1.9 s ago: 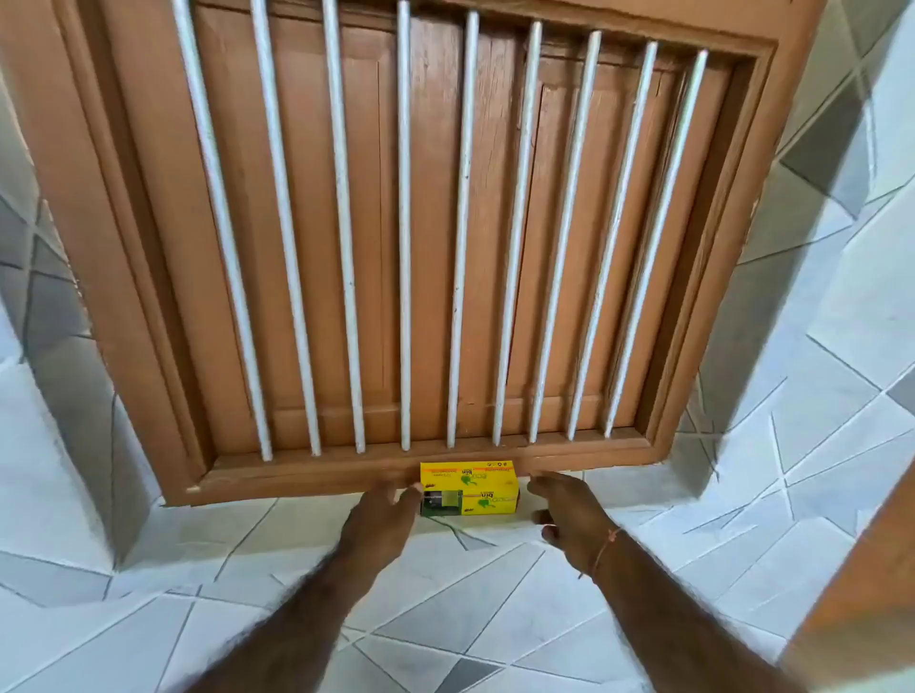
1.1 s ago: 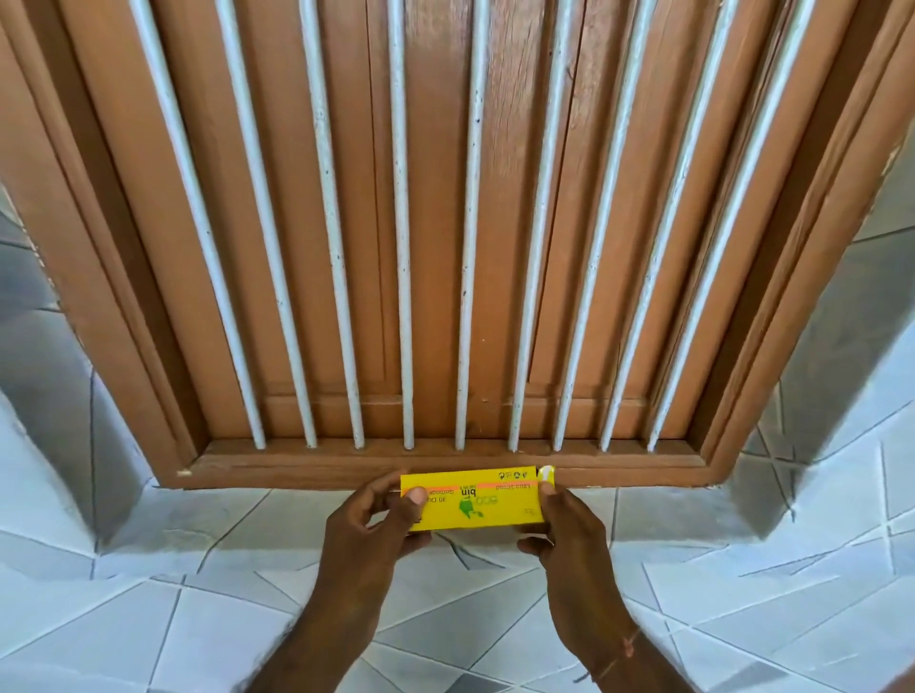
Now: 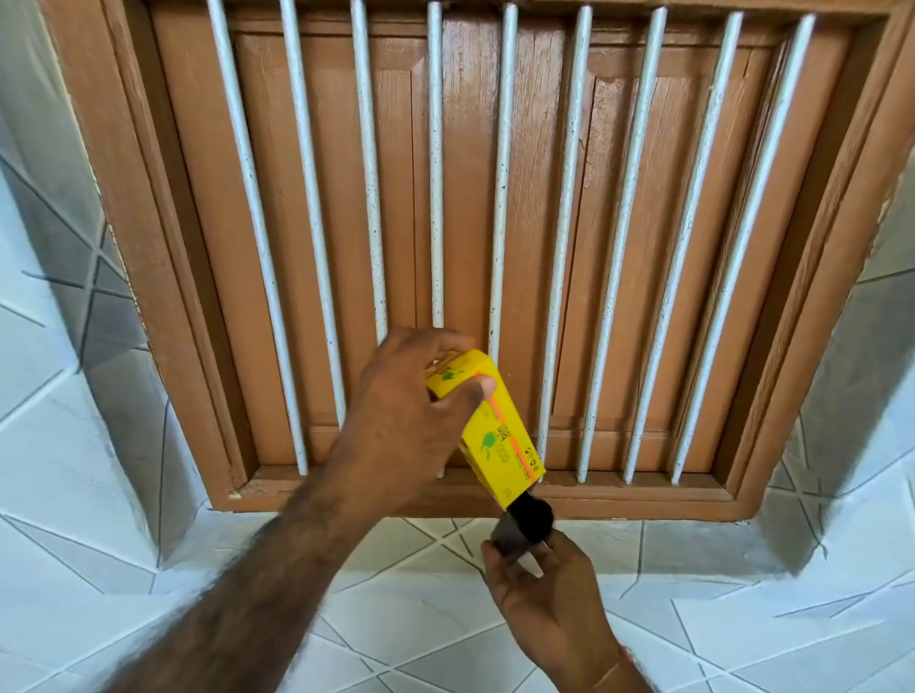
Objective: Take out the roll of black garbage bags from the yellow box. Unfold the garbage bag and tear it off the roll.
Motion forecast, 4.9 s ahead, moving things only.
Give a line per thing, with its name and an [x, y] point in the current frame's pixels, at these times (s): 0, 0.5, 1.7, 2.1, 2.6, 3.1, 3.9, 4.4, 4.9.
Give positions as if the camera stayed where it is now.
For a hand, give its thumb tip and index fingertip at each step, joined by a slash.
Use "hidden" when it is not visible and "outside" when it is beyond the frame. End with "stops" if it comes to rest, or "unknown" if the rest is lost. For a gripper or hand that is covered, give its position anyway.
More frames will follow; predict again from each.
yellow cardboard box: [488, 426] [401, 522] hidden [401, 511] stops
roll of black garbage bags: [529, 516] [564, 560] [534, 519] [492, 534] [626, 690] outside hidden hidden hidden
black garbage bag: hidden hidden [372, 505] [330, 584] outside outside hidden hidden hidden
left hand: [485, 373]/[476, 336] [362, 495]/[353, 504] [242, 465]/[256, 464] [211, 472]/[220, 445] [476, 639]/[452, 684] outside unknown
right hand: [532, 517]/[507, 521] [543, 505]/[549, 506] [496, 510]/[492, 499] [446, 533]/[446, 491] [556, 680]/[533, 632] outside unknown

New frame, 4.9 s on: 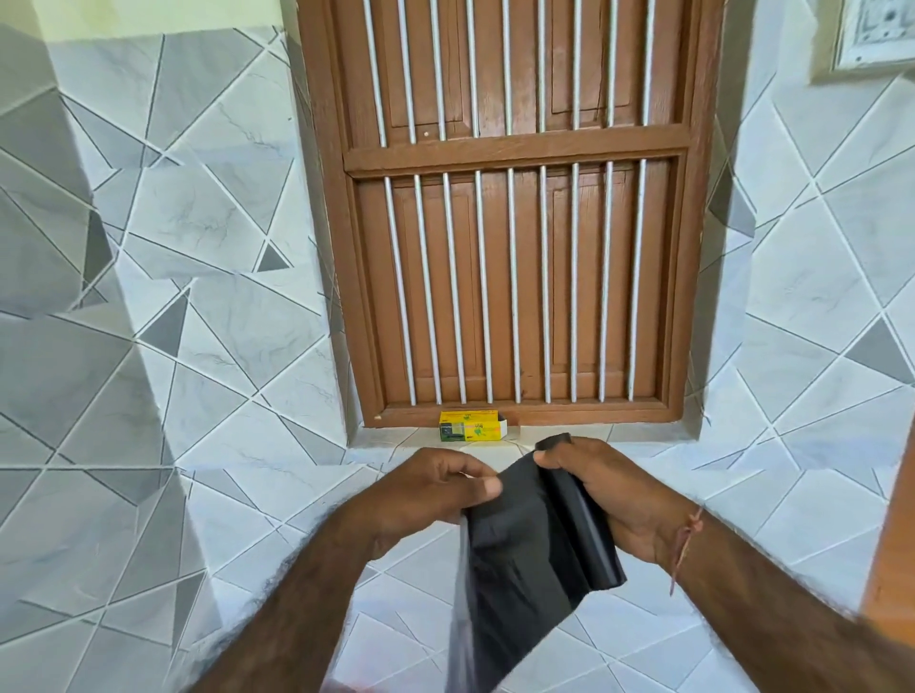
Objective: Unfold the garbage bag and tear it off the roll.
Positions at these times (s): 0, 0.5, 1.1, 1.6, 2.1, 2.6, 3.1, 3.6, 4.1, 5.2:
yellow cardboard box: [470, 426] [470, 426] [470, 426] [470, 426] [488, 436] [490, 414] [479, 399] [477, 380] [471, 371] [499, 420]
roll of black garbage bags: [583, 513] [564, 514] [564, 489] [555, 416] [534, 391] [520, 378] [497, 371] hidden hidden hidden
black garbage bag: [512, 572] [503, 580] [358, 630] [404, 545] [500, 474] [465, 454] [446, 442] [445, 431] [444, 431] [414, 446]
left hand: [502, 478]/[507, 491] [506, 465]/[495, 498] [367, 508]/[366, 531] [444, 472]/[441, 462] [495, 415]/[504, 408] [494, 410]/[491, 387] [479, 400]/[480, 367] [483, 389]/[478, 348] [482, 381]/[471, 352] [419, 392]/[420, 389]
right hand: [533, 454]/[528, 466] [511, 444]/[510, 459] [565, 444]/[564, 446] [555, 391]/[568, 389] [543, 377]/[552, 378] [529, 366]/[536, 368] [496, 363]/[506, 358] [493, 365]/[501, 348] [477, 359]/[478, 357] [521, 406]/[527, 408]

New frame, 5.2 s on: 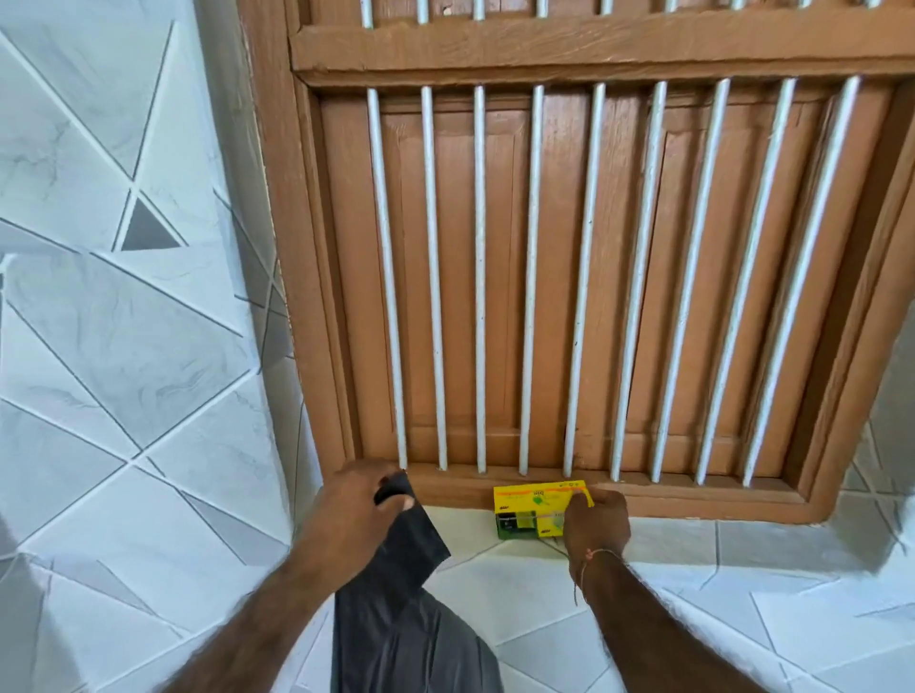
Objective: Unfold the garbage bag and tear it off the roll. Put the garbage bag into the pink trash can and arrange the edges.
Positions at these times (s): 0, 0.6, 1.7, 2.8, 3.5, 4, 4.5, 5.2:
yellow cardboard box: [539, 509] [545, 528] stops
black garbage bag: [400, 614] [346, 617] hidden hidden hidden hidden hidden hidden
left hand: [414, 490]/[416, 486] [313, 465]/[318, 473] unknown
right hand: [579, 493]/[586, 494] [476, 515]/[481, 509] unknown

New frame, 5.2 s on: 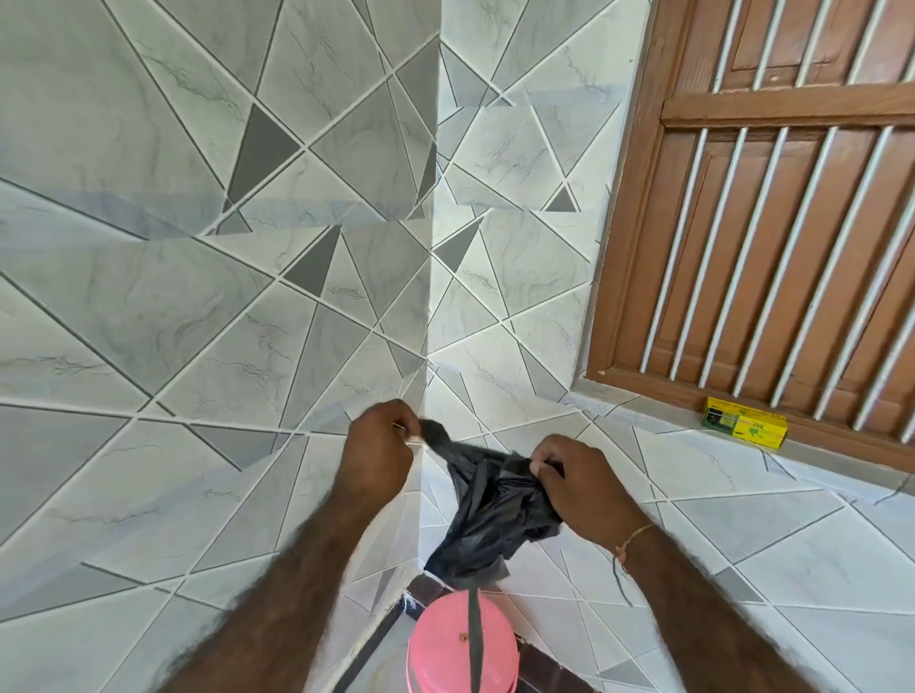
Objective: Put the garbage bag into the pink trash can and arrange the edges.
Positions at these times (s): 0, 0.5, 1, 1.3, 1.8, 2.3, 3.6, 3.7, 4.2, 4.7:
black garbage bag: [490, 512] [493, 566] [533, 274] [518, 683] [542, 459] [539, 626] [427, 533] [429, 532] [420, 530] [432, 577]
left hand: [390, 440]/[416, 431] [404, 505]/[415, 501] [403, 381]/[416, 344] [419, 600]/[413, 575] [420, 421]/[421, 389] [425, 611]/[413, 600] [337, 535]/[336, 515] [338, 535]/[339, 514] [350, 538]/[344, 506] [359, 546]/[348, 541]
right hand: [539, 466]/[535, 474] [593, 517]/[579, 506] [672, 389]/[652, 358] [612, 601]/[655, 648] [679, 442]/[679, 406] [642, 604]/[657, 621] [517, 542]/[522, 532] [519, 545]/[523, 538] [492, 514]/[497, 530] [512, 554]/[524, 548]

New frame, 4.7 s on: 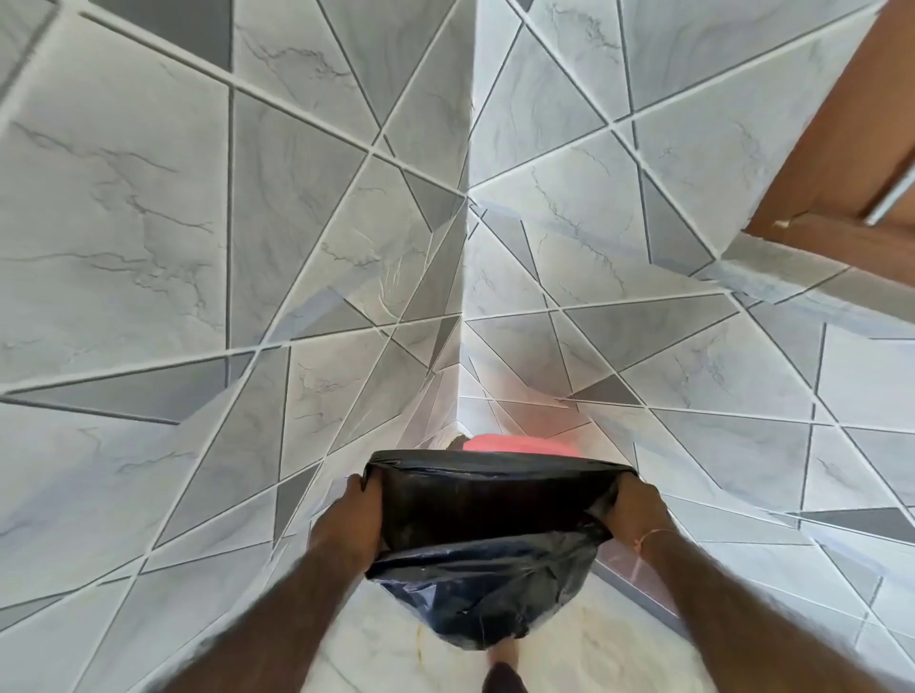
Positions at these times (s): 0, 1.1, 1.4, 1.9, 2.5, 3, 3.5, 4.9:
black garbage bag: [489, 540] [531, 496] [534, 498] [511, 507] [509, 537] [509, 531] [510, 516] [506, 510]
left hand: [384, 501]/[370, 487] [481, 509]/[481, 473] [494, 500]/[490, 468] [455, 528]/[447, 495] [449, 564]/[447, 539] [461, 529]/[451, 517] [462, 478]/[466, 478] [450, 518]/[451, 514]
right hand: [602, 509]/[616, 494] [581, 497]/[581, 475] [579, 502]/[576, 478] [567, 504]/[574, 490] [565, 552]/[573, 528] [561, 542]/[561, 513] [553, 481]/[550, 475] [573, 523]/[573, 514]

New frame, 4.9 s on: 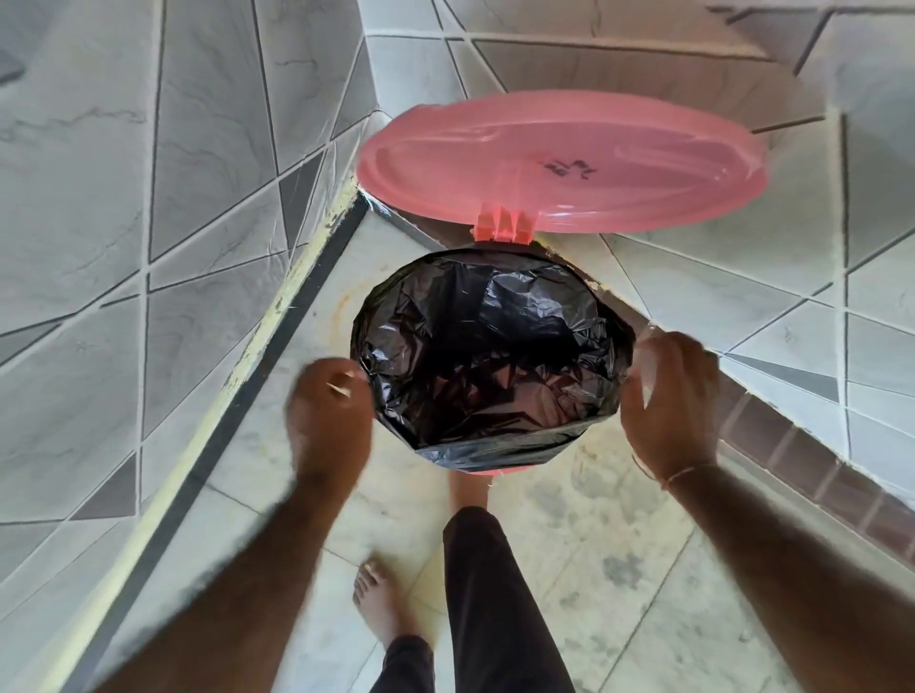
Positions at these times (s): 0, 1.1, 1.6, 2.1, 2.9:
left hand: [357, 379]/[360, 367] [384, 412]/[397, 404] [359, 305]/[358, 336] [325, 278]/[355, 309] [380, 360]/[380, 341]
right hand: [635, 379]/[637, 357] [610, 422]/[588, 411] [576, 287]/[573, 312] [663, 276]/[627, 305] [618, 361]/[596, 358]

